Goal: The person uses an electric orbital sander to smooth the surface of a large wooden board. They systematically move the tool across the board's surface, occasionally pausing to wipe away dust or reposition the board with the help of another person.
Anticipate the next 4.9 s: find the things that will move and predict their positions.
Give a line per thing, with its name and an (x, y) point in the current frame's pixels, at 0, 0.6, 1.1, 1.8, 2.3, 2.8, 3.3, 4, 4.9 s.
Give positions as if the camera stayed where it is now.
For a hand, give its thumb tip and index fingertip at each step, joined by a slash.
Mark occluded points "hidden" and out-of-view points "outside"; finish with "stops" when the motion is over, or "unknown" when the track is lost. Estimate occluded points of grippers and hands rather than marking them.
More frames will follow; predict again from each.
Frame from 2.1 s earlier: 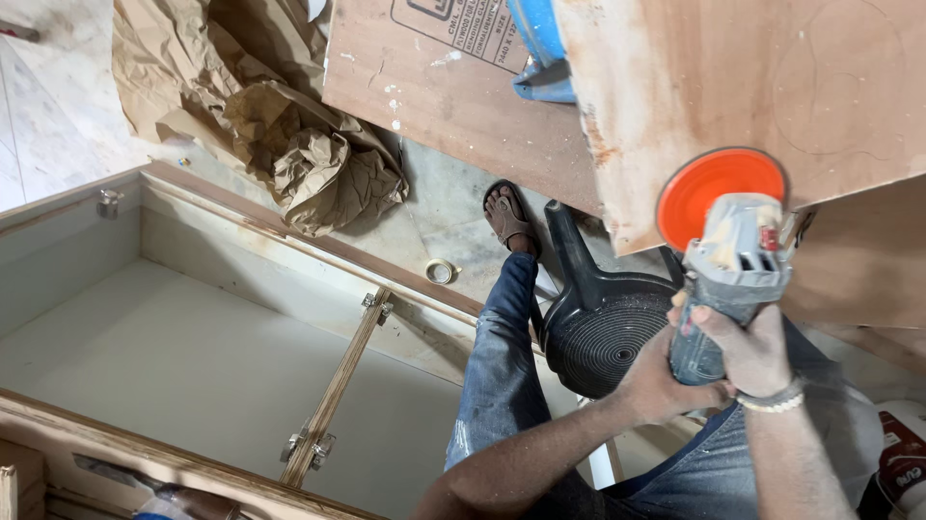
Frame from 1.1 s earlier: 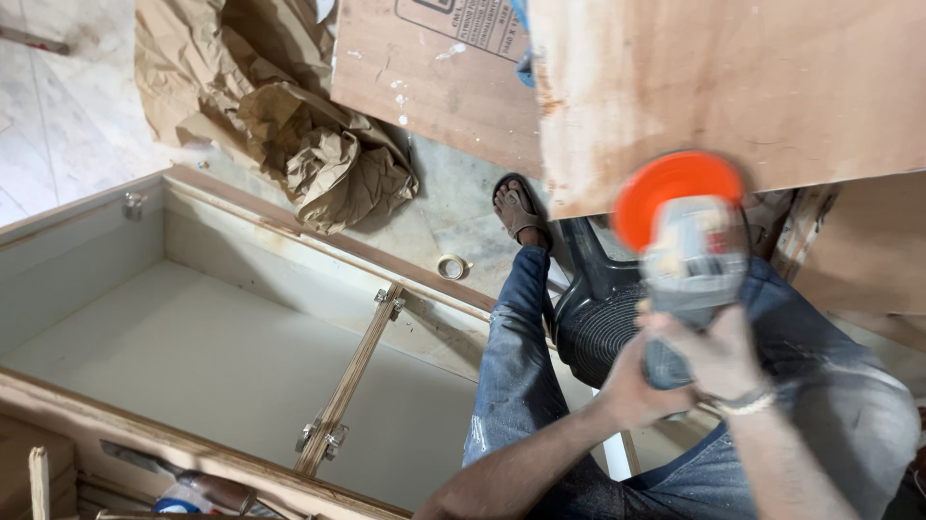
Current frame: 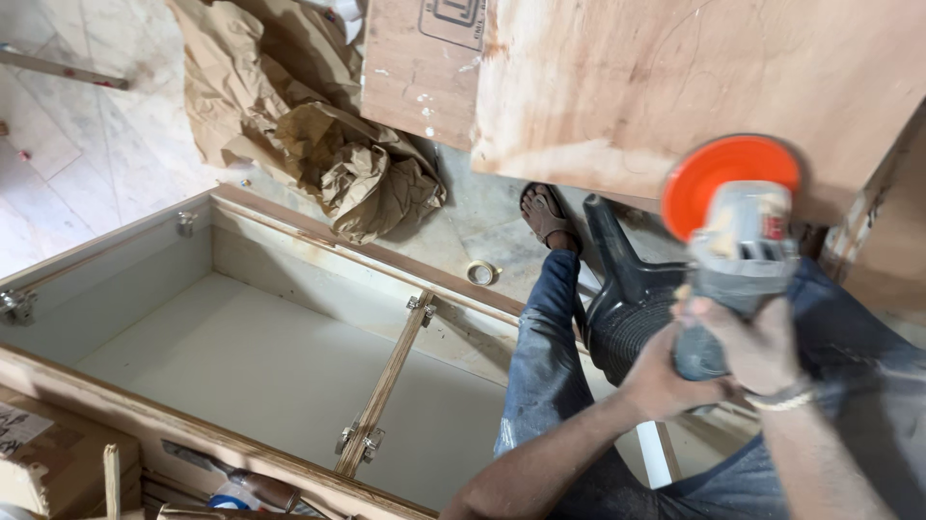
grey electric sander with orange disc: (738, 248) (570, 216) (636, 246) (695, 279) (755, 288) (728, 295) (583, 261) (693, 252) (739, 184)
left hand: (730, 394)/(719, 348) (599, 346)/(600, 313) (652, 380)/(649, 337) (699, 410)/(697, 363) (743, 419)/(737, 380) (712, 424)/(715, 375) (628, 380)/(628, 346) (726, 382)/(711, 347) (770, 328)/(747, 280)
right hand: (691, 306)/(696, 276) (543, 270)/(552, 247) (603, 301)/(608, 283) (660, 329)/(663, 307) (717, 335)/(719, 306) (683, 347)/(689, 321) (563, 313)/(575, 279) (670, 312)/(670, 290) (711, 241)/(711, 212)

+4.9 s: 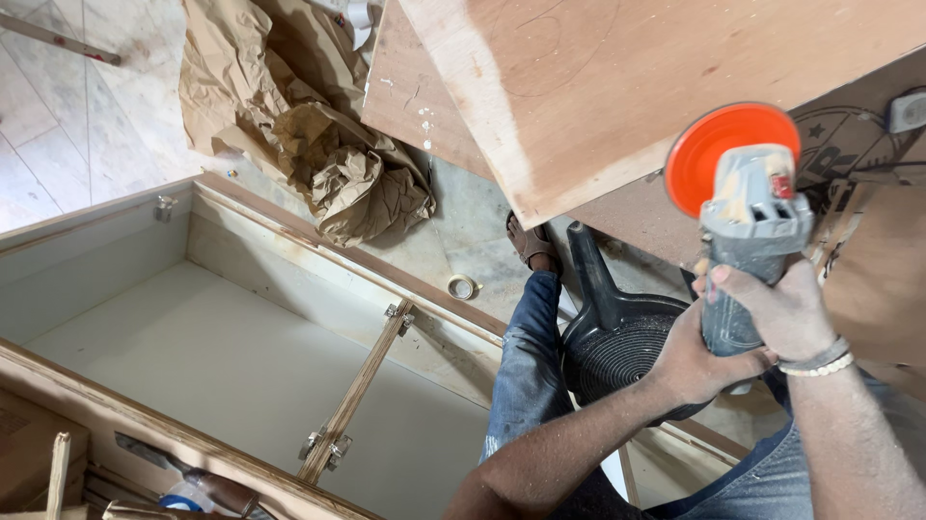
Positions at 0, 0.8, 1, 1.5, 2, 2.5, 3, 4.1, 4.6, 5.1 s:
grey electric sander with orange disc: (750, 220) (582, 243) (619, 235) (705, 229) (792, 227) (877, 217) outside outside outside outside
left hand: (772, 363)/(749, 315) (638, 365)/(639, 338) (664, 368)/(662, 333) (723, 371)/(714, 333) (780, 374)/(763, 332) (842, 365)/(817, 322) outside/(897, 311) (723, 177)/(697, 90) (859, 463)/(850, 370) (854, 469)/(865, 401)
right hand: (719, 273)/(719, 244) (569, 299)/(579, 259) (603, 291)/(610, 264) (676, 286)/(678, 266) (755, 274)/(756, 252) (831, 262)/(830, 241) outside/(925, 225) outside outside outside

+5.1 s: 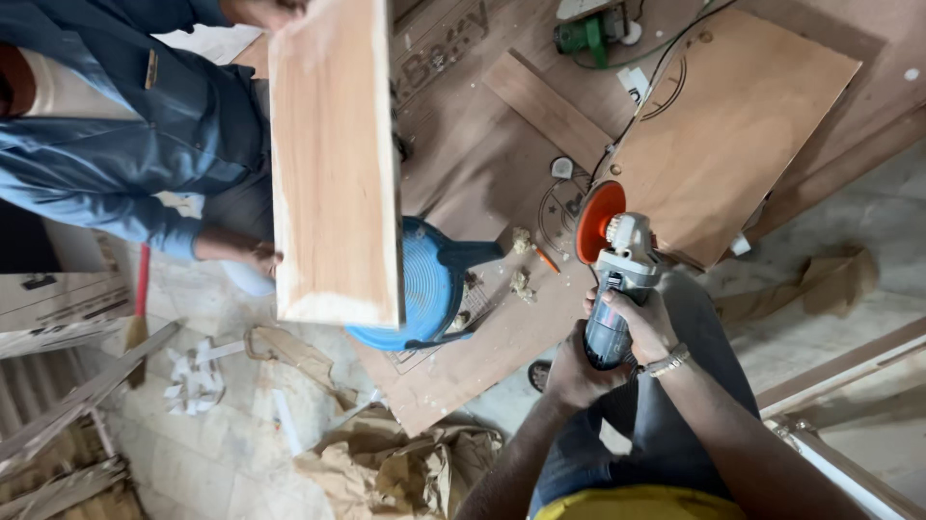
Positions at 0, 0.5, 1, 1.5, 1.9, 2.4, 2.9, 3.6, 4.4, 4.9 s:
grey electric sander with orange disc: (619, 272) (622, 240) (608, 198) (533, 282) (519, 279) (536, 280) (549, 265) (548, 276) (550, 282) (554, 275)
plywood board with two hinge holes: (731, 137) (731, 137) (731, 137) (731, 137) (731, 137) (722, 180) (712, 180) (740, 180) (738, 170) (753, 186)
left hand: (627, 372)/(601, 331) (616, 345)/(588, 304) (606, 308)/(580, 266) (560, 319)/(559, 305) (556, 325)/(541, 310) (573, 317)/(556, 306) (585, 296)/(571, 289) (585, 301)/(564, 297) stops
right hand: (607, 300)/(603, 284) (606, 267)/(606, 241) (595, 236)/(585, 216) (599, 291)/(597, 287) (744, 279)/(756, 291) (733, 261)/(732, 279) (717, 251)/(728, 266) (627, 217)/(661, 178) (641, 238)/(655, 202) (719, 266)/(699, 293)

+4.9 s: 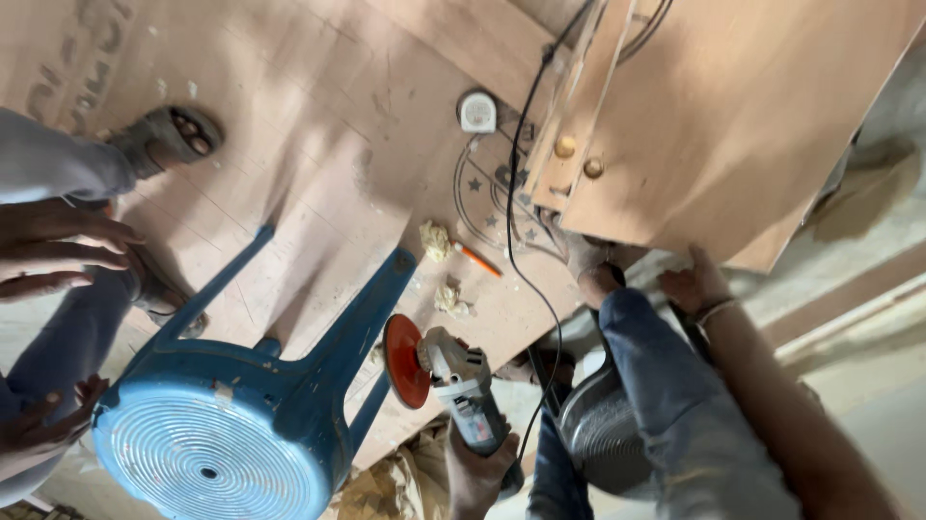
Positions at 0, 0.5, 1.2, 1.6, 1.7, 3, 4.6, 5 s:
grey electric sander with orange disc: (459, 381) (449, 387) (449, 484) outside outside outside outside outside
plywood board with two hinge holes: (738, 94) (712, 106) outside outside outside outside (296, 322) (260, 262)
left hand: (513, 436)/(490, 415) (497, 462)/(467, 417) outside/(473, 505) outside outside outside outside outside
right hand: (696, 233)/(671, 259) (683, 256)/(650, 265) outside (865, 103)/(853, 114) (726, 116)/(728, 122) outside (209, 458)/(209, 440) outside

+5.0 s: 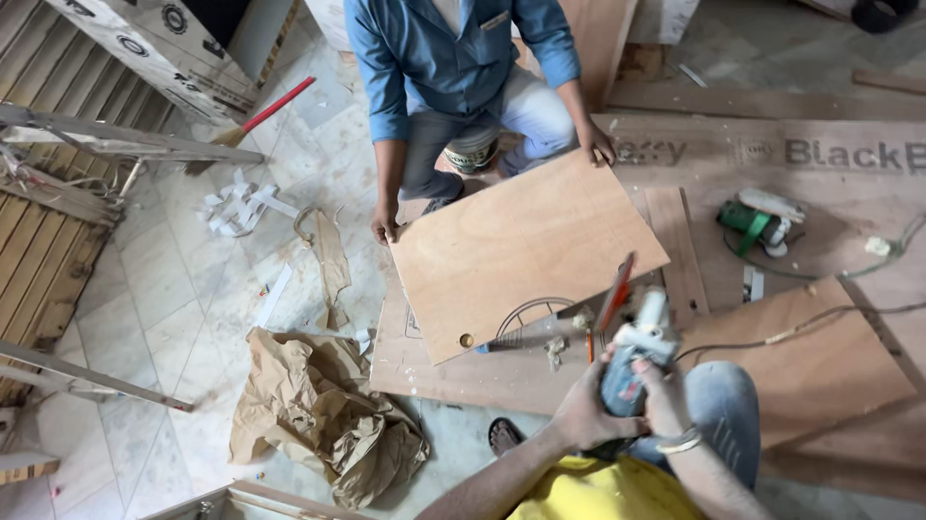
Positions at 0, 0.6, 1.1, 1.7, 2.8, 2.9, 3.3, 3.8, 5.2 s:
grey electric sander with orange disc: (637, 344) (761, 415) (593, 406) (417, 337) (460, 373) (450, 379) (467, 370) (438, 374) (521, 360)
left hand: (643, 428)/(611, 353) (695, 501)/(689, 428) (583, 506)/(582, 455) (447, 403)/(445, 386) (488, 436)/(484, 422) (482, 439)/(480, 425) (494, 436)/(490, 422) (475, 435)/(472, 422) (545, 439)/(543, 425)
right hand: (636, 364)/(628, 342) (763, 430)/(743, 402) (580, 431)/(570, 412) (408, 365)/(412, 359) (453, 406)/(455, 397) (445, 412)/(448, 404) (458, 403)/(461, 394) (431, 406)/(435, 401) (503, 385)/(507, 378)

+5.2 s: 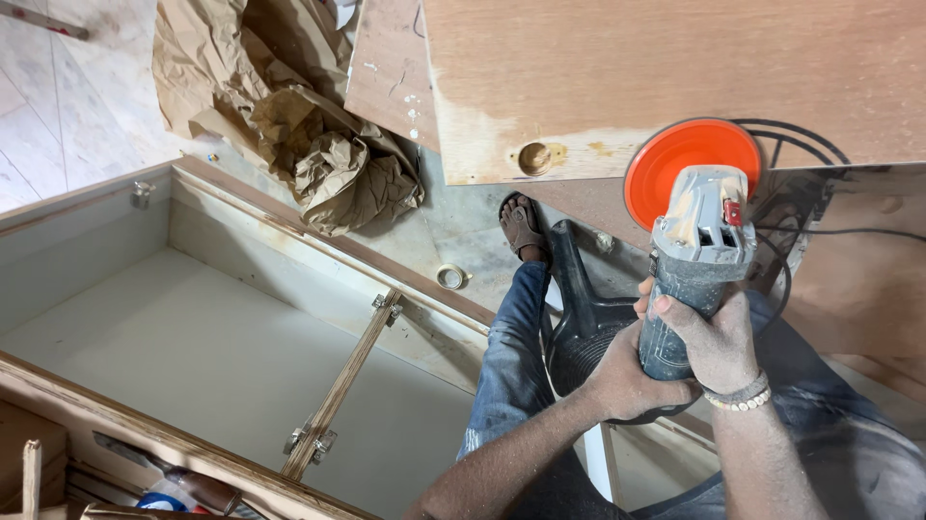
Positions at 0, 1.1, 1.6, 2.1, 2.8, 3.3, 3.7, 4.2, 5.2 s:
grey electric sander with orange disc: (699, 238) (783, 243) (828, 253) outside (660, 240) (631, 245) (652, 266) (693, 291) (741, 329)
left hand: (698, 395)/(688, 344) (751, 401)/(741, 353) (780, 408)/(769, 356) (564, 177)/(575, 172) (634, 386)/(621, 308) (615, 386)/(605, 314) (635, 404)/(625, 321) (667, 431)/(656, 349) (712, 459)/(701, 384)
right hand: (657, 301)/(660, 272) (739, 301)/(736, 274) (782, 306)/(785, 278) (912, 362)/(894, 332) (623, 295)/(624, 275) (592, 299)/(592, 285) (612, 319)/(611, 304) (650, 343)/(651, 322) (697, 379)/(695, 356)

